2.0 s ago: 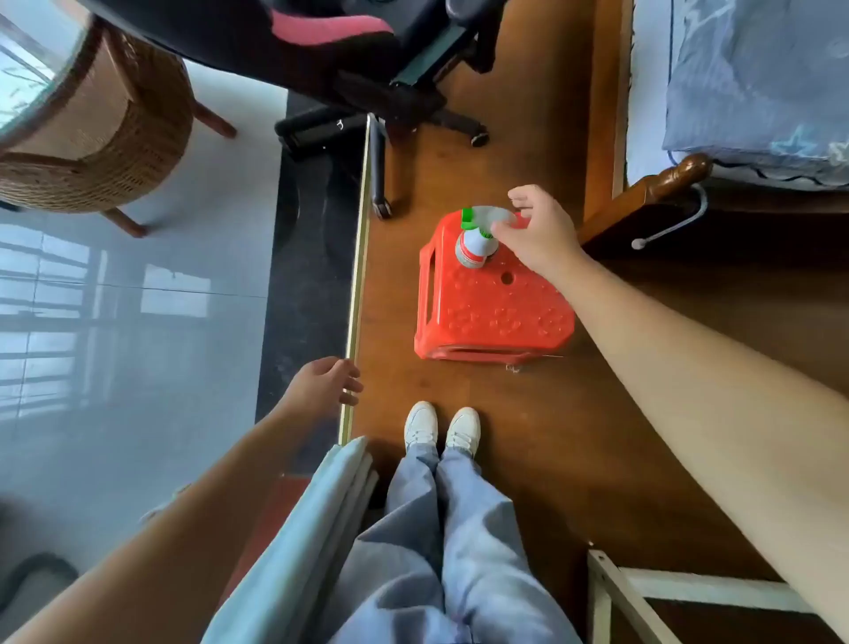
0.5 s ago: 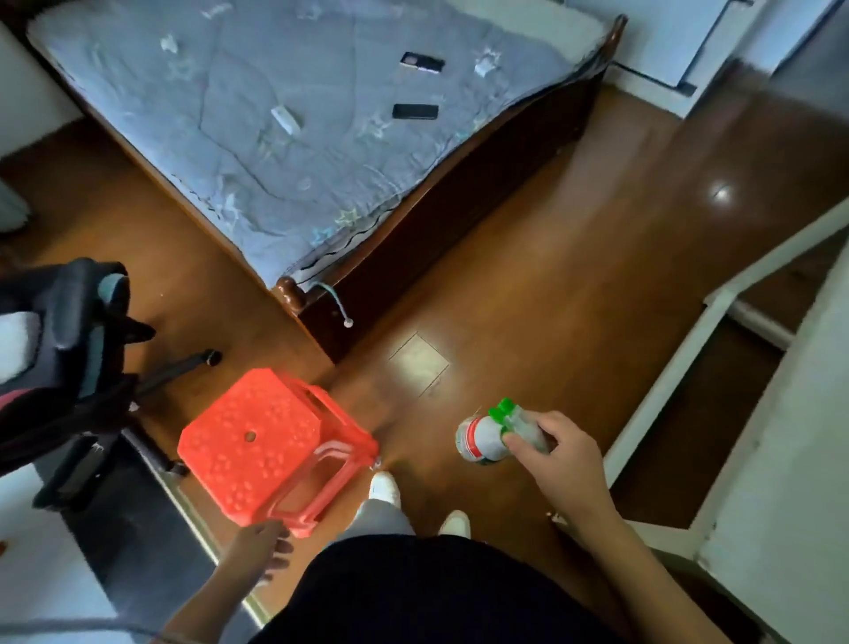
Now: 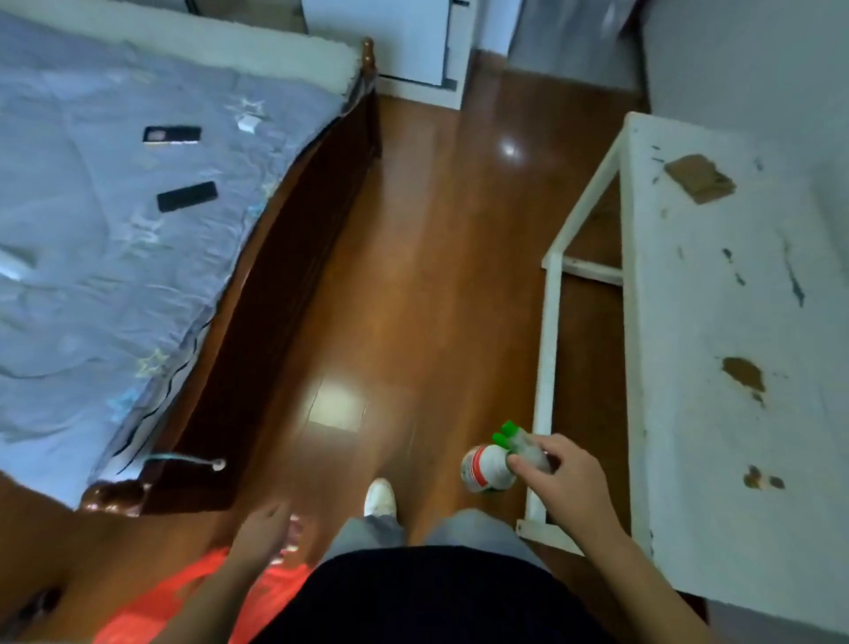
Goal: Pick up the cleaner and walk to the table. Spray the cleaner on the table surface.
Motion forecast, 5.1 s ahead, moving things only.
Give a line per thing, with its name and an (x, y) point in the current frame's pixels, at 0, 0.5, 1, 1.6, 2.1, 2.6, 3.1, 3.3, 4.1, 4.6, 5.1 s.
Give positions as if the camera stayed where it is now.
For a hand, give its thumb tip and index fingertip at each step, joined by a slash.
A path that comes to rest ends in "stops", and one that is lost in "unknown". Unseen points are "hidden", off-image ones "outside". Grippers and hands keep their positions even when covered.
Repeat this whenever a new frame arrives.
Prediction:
white spray bottle with green nozzle: (495, 463) (527, 345) (488, 190) (549, 155) (554, 73) (597, 64) (676, 67) (712, 101) (750, 160) (694, 156) (659, 146)
left hand: (291, 513)/(300, 531) (349, 339)/(356, 351) (345, 274)/(350, 284) (429, 142)/(430, 153) (441, 97)/(440, 106) (535, 66)/(526, 74) (636, 77)/(625, 85) (654, 88)/(644, 96) (681, 121)/(673, 129) (669, 135)/(679, 140) (663, 135)/(676, 146)
right hand: (510, 458)/(518, 440) (534, 335)/(543, 332) (498, 192)/(504, 187) (557, 147)/(568, 157) (564, 74)/(570, 79) (605, 59)/(612, 71) (692, 70)/(706, 57) (743, 96)/(754, 96) (795, 144)/(784, 155) (739, 147)/(719, 166) (710, 151)/(691, 159)

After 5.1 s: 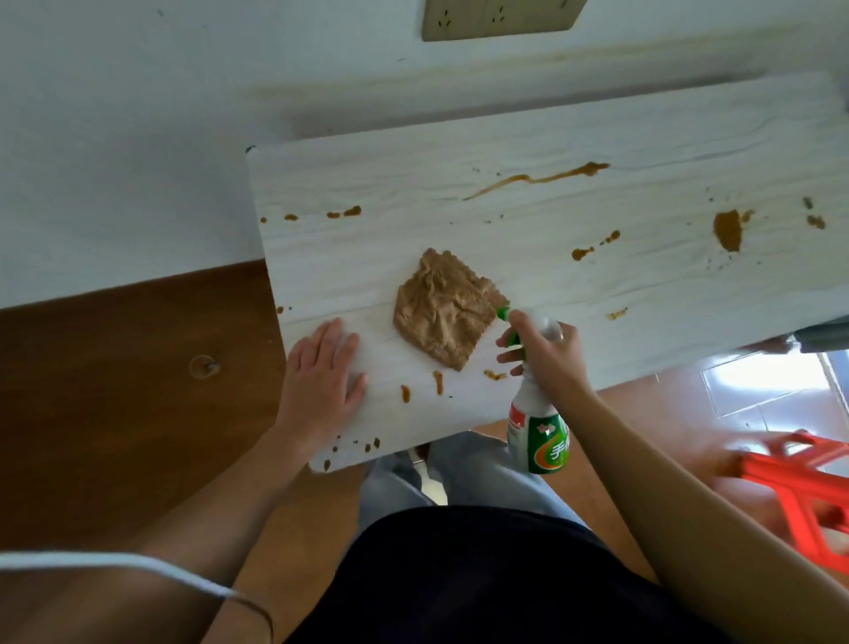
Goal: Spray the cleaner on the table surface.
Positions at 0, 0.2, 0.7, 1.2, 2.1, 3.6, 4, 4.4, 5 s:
white spray bottle with green nozzle: (536, 402) (531, 421) (526, 415) (550, 431) (553, 397) (554, 420) (559, 401) (565, 399) (591, 250)
left hand: (364, 374)/(351, 339) (365, 370)/(354, 337) (365, 369)/(354, 336) (367, 369)/(357, 334) (364, 370)/(354, 334) (363, 373)/(355, 337) (367, 371)/(358, 337) (369, 371)/(357, 339) (392, 358)/(368, 326)
right hand: (513, 314)/(506, 334) (511, 327)/(503, 345) (508, 323)/(504, 357) (534, 335)/(528, 372) (536, 304)/(534, 341) (522, 333)/(523, 373) (533, 308)/(532, 349) (535, 313)/(537, 355) (581, 210)/(598, 204)

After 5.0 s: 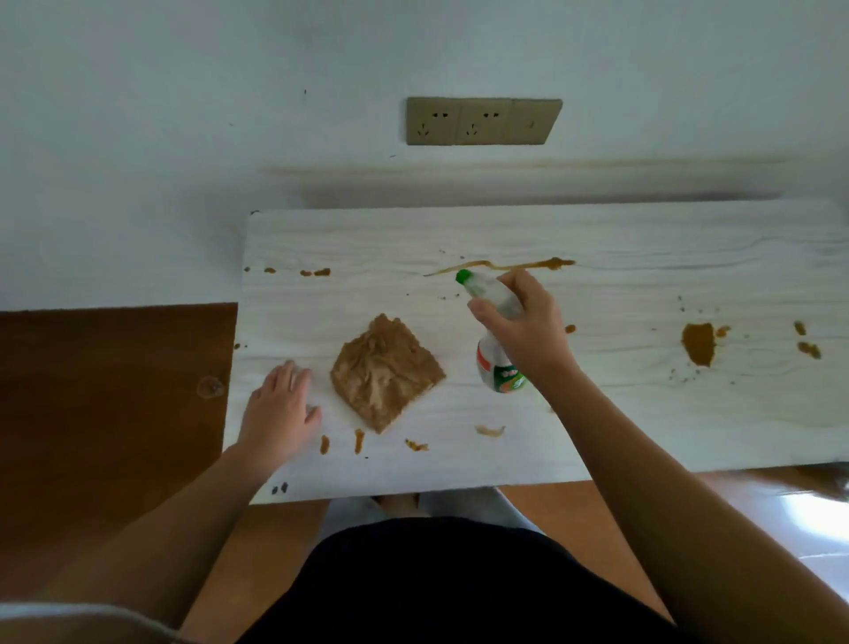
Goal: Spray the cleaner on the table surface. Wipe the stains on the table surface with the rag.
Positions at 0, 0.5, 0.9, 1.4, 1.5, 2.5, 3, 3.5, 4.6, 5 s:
white spray bottle with green nozzle: (499, 343) (417, 243) (360, 224) (352, 213) (353, 215) (360, 213) stops
brown rag: (385, 372) (385, 372) (385, 372) (385, 372) (385, 372) (376, 372) (410, 307) (371, 346) (322, 305) (294, 269)
left hand: (317, 409)/(306, 375) (304, 391)/(291, 366) (302, 392)/(296, 365) (304, 392)/(298, 366) (304, 392)/(299, 367) (302, 398)/(294, 363) (304, 397)/(296, 360) (305, 399)/(295, 361) (294, 389)/(289, 359) (289, 392)/(284, 363)
right hand: (475, 304)/(493, 301) (410, 216)/(416, 196) (342, 190)/(347, 168) (336, 180)/(345, 163) (341, 187)/(350, 166) (395, 363)/(412, 364) (415, 322)/(419, 332) (361, 387)/(365, 369) (315, 322)/(321, 287) (286, 281)/(290, 251)

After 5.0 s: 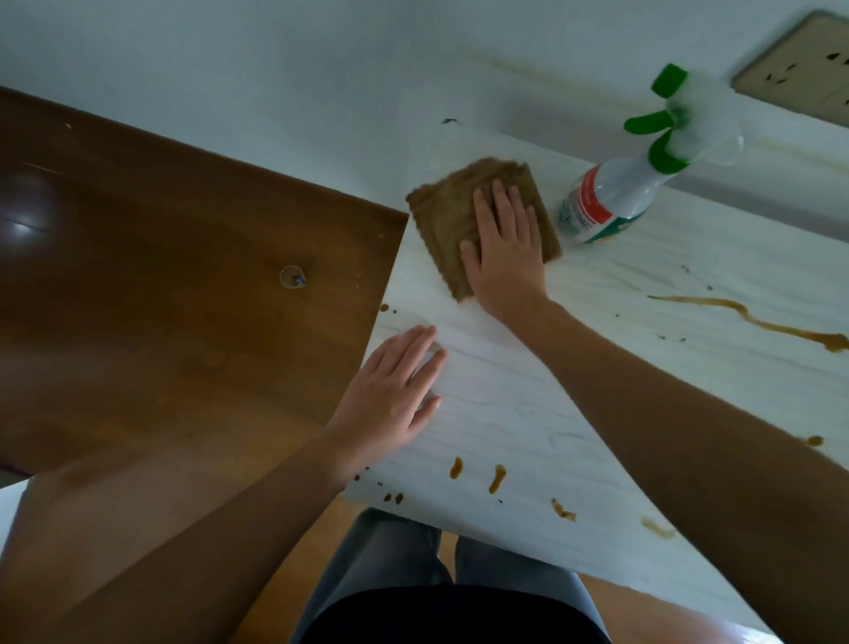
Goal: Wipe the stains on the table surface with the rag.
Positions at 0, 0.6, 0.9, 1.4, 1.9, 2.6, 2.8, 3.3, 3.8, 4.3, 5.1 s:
brown rag: (482, 223) (469, 260) (473, 167) (520, 309) (614, 419) (631, 440) (557, 402) (415, 339) (484, 382) (457, 471) (468, 464)
left hand: (436, 391)/(436, 348) (437, 390)/(431, 350) (437, 392)/(430, 351) (441, 394)/(435, 353) (455, 394)/(437, 352) (457, 396)/(435, 353) (421, 408)/(414, 365) (334, 405)/(330, 368) (350, 440)/(361, 402) (350, 439)/(362, 402) (384, 393)/(395, 356)
right hand: (469, 240)/(484, 195) (463, 278)/(462, 232) (455, 175)/(465, 131) (516, 329)/(518, 285) (607, 439)/(624, 395) (620, 459)/(635, 414) (550, 421)/(559, 375) (387, 357)/(396, 308) (465, 398)/(492, 354) (440, 495)/(453, 443) (445, 476)/(476, 435)

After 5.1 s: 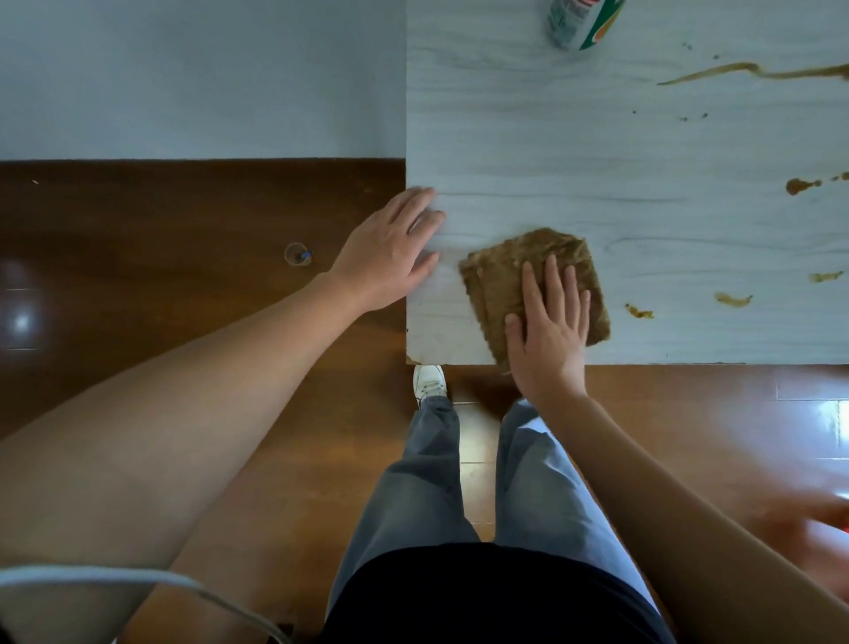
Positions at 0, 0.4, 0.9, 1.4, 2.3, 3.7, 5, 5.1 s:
brown rag: (535, 295) (499, 310) (451, 319) (580, 274) (671, 283) (667, 72) (613, 59) (612, 78)
left hand: (435, 252)/(433, 219) (444, 252)/(436, 220) (460, 232)/(464, 197) (479, 235)/(470, 203) (594, 231)/(587, 189) (587, 223)/(576, 184) stops
right hand: (516, 312)/(533, 266) (488, 335)/(502, 285) (430, 346)/(428, 303) (559, 287)/(589, 247) (654, 307)/(678, 262) (643, 95)/(659, 44) (601, 88)/(582, 50) (609, 108)/(584, 72)

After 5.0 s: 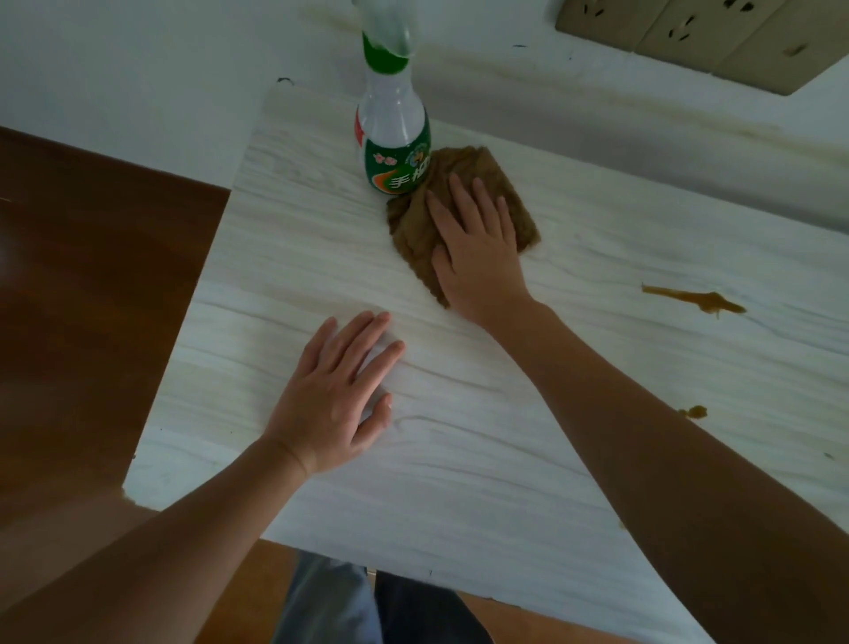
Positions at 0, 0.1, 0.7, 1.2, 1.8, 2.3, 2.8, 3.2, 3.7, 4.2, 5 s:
brown rag: (462, 219) (454, 238) (490, 210) (533, 315) (462, 259) (602, 322) (737, 359) (722, 233) (761, 326) (700, 288) (685, 326)
left hand: (386, 389)/(392, 339) (387, 390)/(392, 340) (385, 389)/(392, 340) (388, 390)/(394, 339) (389, 391)/(395, 339) (399, 389)/(396, 344) (547, 379)/(539, 328) stops
right hand: (441, 245)/(435, 200) (442, 269)/(431, 223) (461, 228)/(476, 182) (521, 331)/(540, 286) (439, 276)/(455, 231) (586, 339)/(605, 288) (717, 376)/(745, 327) (704, 235)/(737, 195) (739, 345)/(767, 298) (673, 311)/(694, 265) (662, 353)/(684, 301)

